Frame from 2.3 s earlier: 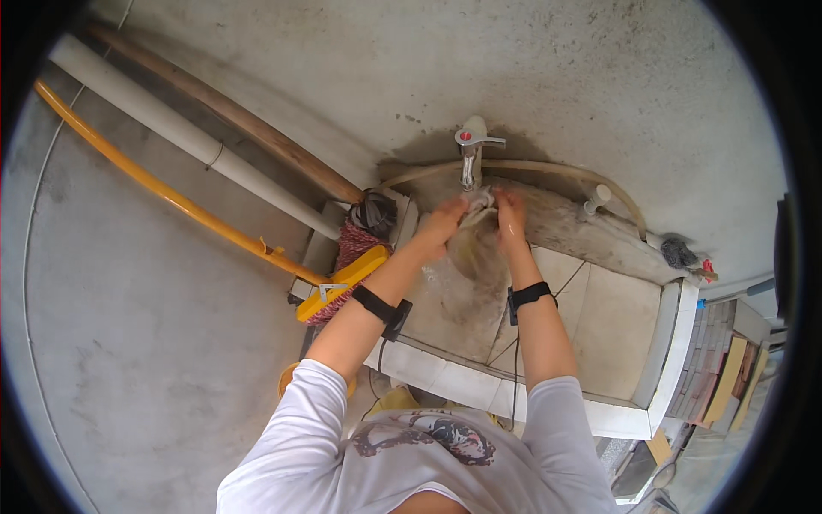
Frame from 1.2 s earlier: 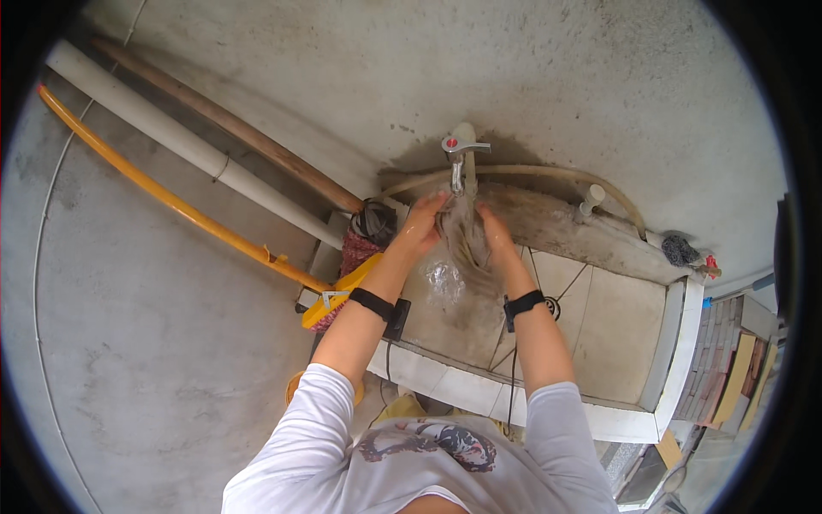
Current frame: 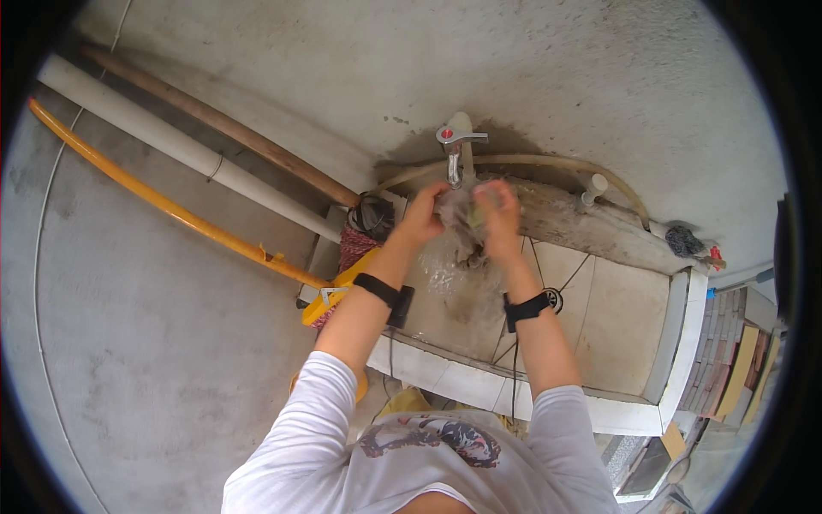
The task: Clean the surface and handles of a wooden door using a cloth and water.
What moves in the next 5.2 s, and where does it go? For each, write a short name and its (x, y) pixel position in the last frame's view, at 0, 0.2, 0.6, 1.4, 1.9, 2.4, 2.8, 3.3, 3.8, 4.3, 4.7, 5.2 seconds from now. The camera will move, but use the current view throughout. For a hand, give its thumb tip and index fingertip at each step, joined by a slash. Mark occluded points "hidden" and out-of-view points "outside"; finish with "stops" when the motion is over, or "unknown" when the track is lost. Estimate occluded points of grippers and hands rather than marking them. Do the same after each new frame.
gray and yellow-green cloth: (461, 218) (457, 212) (454, 228) (464, 226) (442, 209) (460, 213) (448, 214) (463, 217) (444, 212) (442, 208) (437, 214) (457, 215)
left hand: (452, 196)/(459, 199) (455, 199)/(464, 201) (445, 200)/(449, 203) (458, 205)/(463, 201) (424, 186)/(436, 188) (441, 187)/(449, 179) (437, 196)/(444, 177) (452, 195)/(464, 198) (425, 193)/(433, 191) (427, 166)/(441, 171) (422, 167)/(435, 169) (430, 215)/(434, 213)
right hand: (482, 192)/(484, 190) (455, 195)/(463, 199) (471, 175)/(477, 169) (468, 183)/(471, 169) (440, 206)/(442, 208) (495, 210)/(498, 208) (469, 220)/(457, 222) (479, 195)/(489, 195) (453, 203)/(461, 200) (470, 226)/(472, 216) (471, 243)/(480, 235) (434, 216)/(440, 213)

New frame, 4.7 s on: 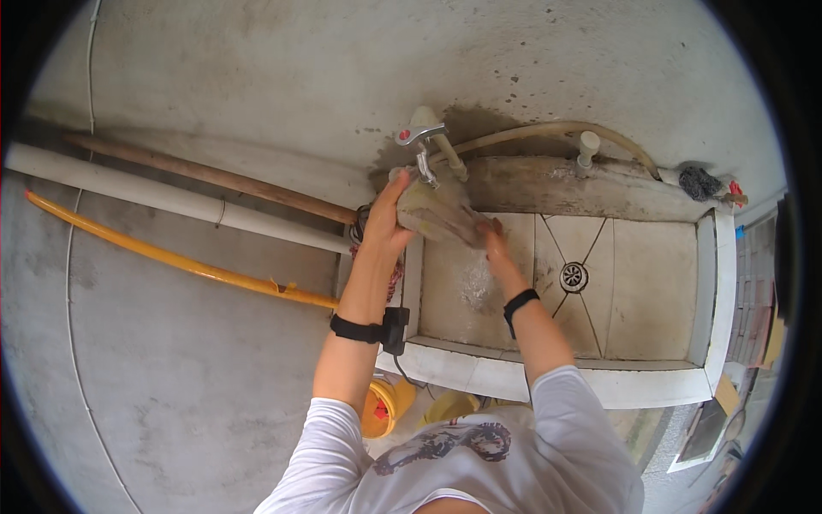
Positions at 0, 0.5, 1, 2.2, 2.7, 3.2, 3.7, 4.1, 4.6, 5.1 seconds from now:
gray and yellow-green cloth: (437, 212) (456, 208) (450, 220) (435, 214) (446, 217) (460, 230) (439, 205) (461, 215) (469, 246) (433, 216)
left hand: (401, 171)/(416, 169) (430, 215)/(434, 211) (425, 206)/(422, 185) (433, 217)/(440, 210) (451, 231)/(449, 226) (446, 206)/(451, 197) (449, 201)/(462, 202) (434, 187)/(444, 182) (458, 199)/(471, 203) (425, 199)/(438, 199)
right hand: (482, 232)/(492, 222) (430, 216)/(437, 211) (492, 242)/(508, 231) (442, 220)/(448, 202) (446, 202)/(446, 196) (462, 194)/(466, 193) (445, 193)/(456, 197) (472, 192)/(478, 185) (452, 195)/(464, 206) (429, 204)/(438, 201)

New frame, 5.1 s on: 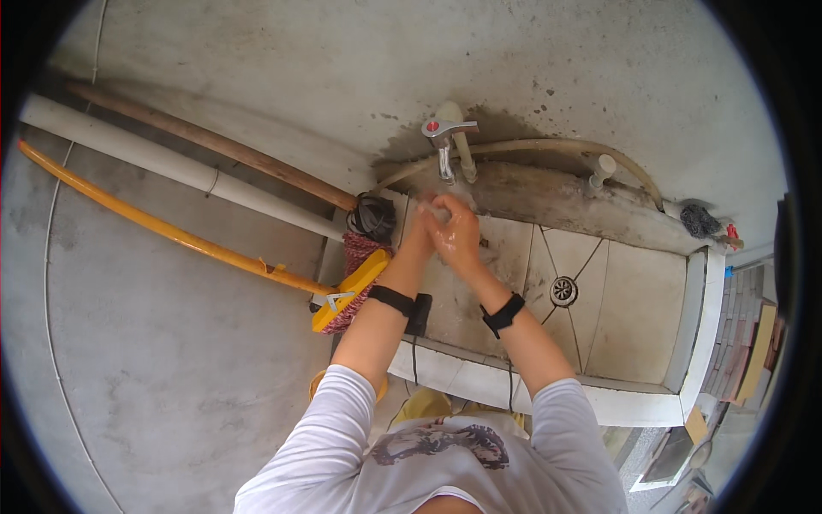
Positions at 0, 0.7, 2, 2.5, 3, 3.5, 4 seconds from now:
gray and yellow-green cloth: (442, 212) (456, 225) (455, 199) (465, 205) (475, 213) (451, 210) (458, 205)
left hand: (435, 193)/(447, 195) (443, 190)/(455, 192) (434, 190)/(441, 190) (454, 183)/(463, 179) (452, 193)/(458, 186) (442, 208)/(462, 209) (445, 177)/(452, 174)
right hand: (442, 199)/(451, 198) (456, 185)/(465, 191) (462, 211)/(460, 211) (482, 210)/(491, 191) (471, 238)/(480, 222) (440, 221)/(451, 215) (482, 209)/(492, 198)

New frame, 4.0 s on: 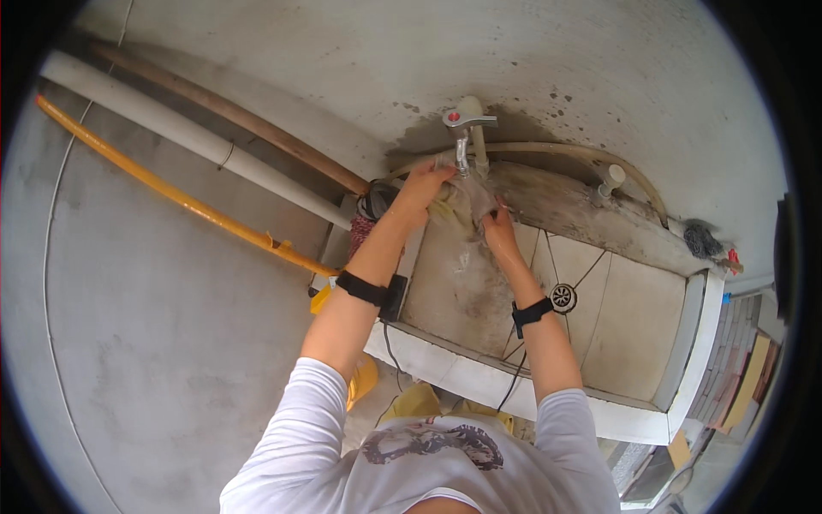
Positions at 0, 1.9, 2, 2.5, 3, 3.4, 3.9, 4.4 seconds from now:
gray and yellow-green cloth: (462, 202) (506, 222) (504, 217) (520, 232) (512, 237) (454, 230) (443, 209) (475, 218)
left hand: (453, 173)/(459, 170) (440, 174)/(434, 180) (427, 161)/(424, 167) (494, 229)/(492, 230) (460, 177)/(457, 168) (448, 204)/(454, 201) (428, 174)/(441, 152) (413, 197)/(413, 186)
right hand: (485, 208)/(497, 198) (560, 226)/(565, 226) (576, 235)/(578, 229) (536, 219)/(531, 220) (585, 237)/(583, 257) (572, 215)/(569, 204) (473, 232)/(476, 239) (529, 219)/(548, 193)

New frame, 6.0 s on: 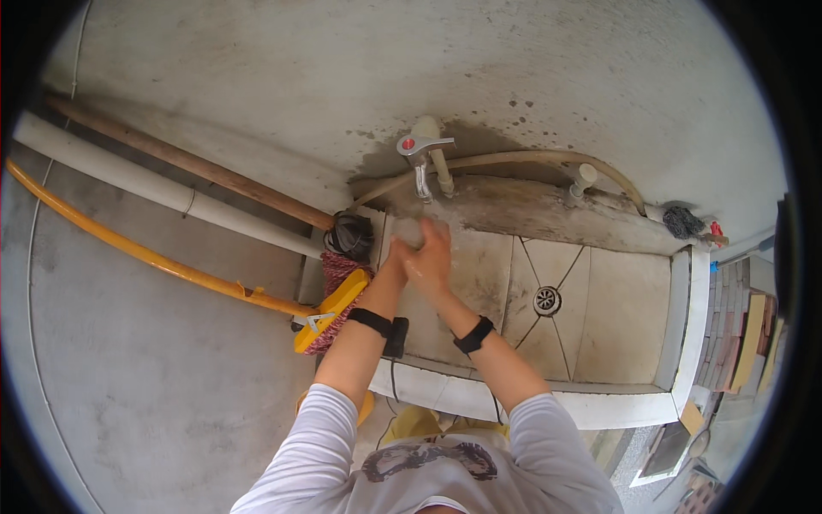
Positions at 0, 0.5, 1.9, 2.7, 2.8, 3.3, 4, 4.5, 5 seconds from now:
gray and yellow-green cloth: (410, 233) (461, 233) (455, 241) (458, 229) (478, 222) (500, 231) (466, 242) (477, 234) (472, 227)
left hand: (415, 219)/(423, 215) (455, 202)/(456, 196) (455, 260)/(467, 256) (441, 210)/(462, 213) (460, 195)/(473, 193) (483, 245)/(482, 233) (442, 220)/(460, 228) (485, 247)/(475, 230) (474, 245)/(465, 218)
right hand: (412, 227)/(437, 213) (471, 250)/(495, 215) (464, 205)/(461, 193) (460, 243)/(465, 233) (475, 233)/(483, 225) (477, 224)/(467, 228) (477, 246)/(472, 225) (478, 230)/(488, 220) (479, 223)/(482, 219)

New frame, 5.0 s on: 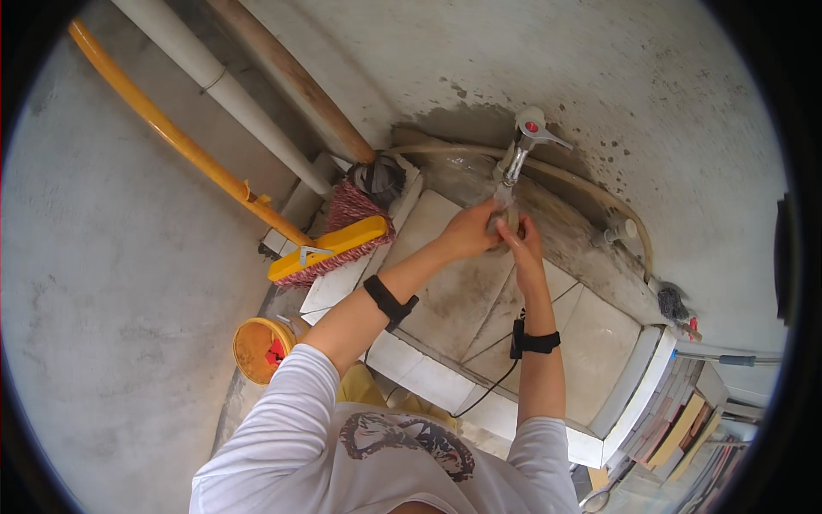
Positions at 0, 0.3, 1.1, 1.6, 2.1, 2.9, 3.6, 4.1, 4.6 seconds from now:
gray and yellow-green cloth: (502, 220) (499, 231) (465, 219) (481, 218) (447, 205) (476, 214) (486, 215) (476, 222) (498, 236)
left hand: (500, 237)/(498, 209) (495, 215)/(494, 200) (468, 194)/(480, 198) (487, 190)/(481, 199) (450, 167)/(455, 174) (471, 175)/(481, 179) (485, 177)/(490, 180) (445, 204)/(434, 231) (489, 213)/(508, 220)
right hand: (512, 219)/(511, 216) (533, 217)/(526, 207) (473, 203)/(477, 204) (492, 200)/(497, 195) (471, 185)/(470, 195) (510, 208)/(487, 195) (488, 238)/(517, 219) (471, 239)/(483, 206) (536, 234)/(521, 220)

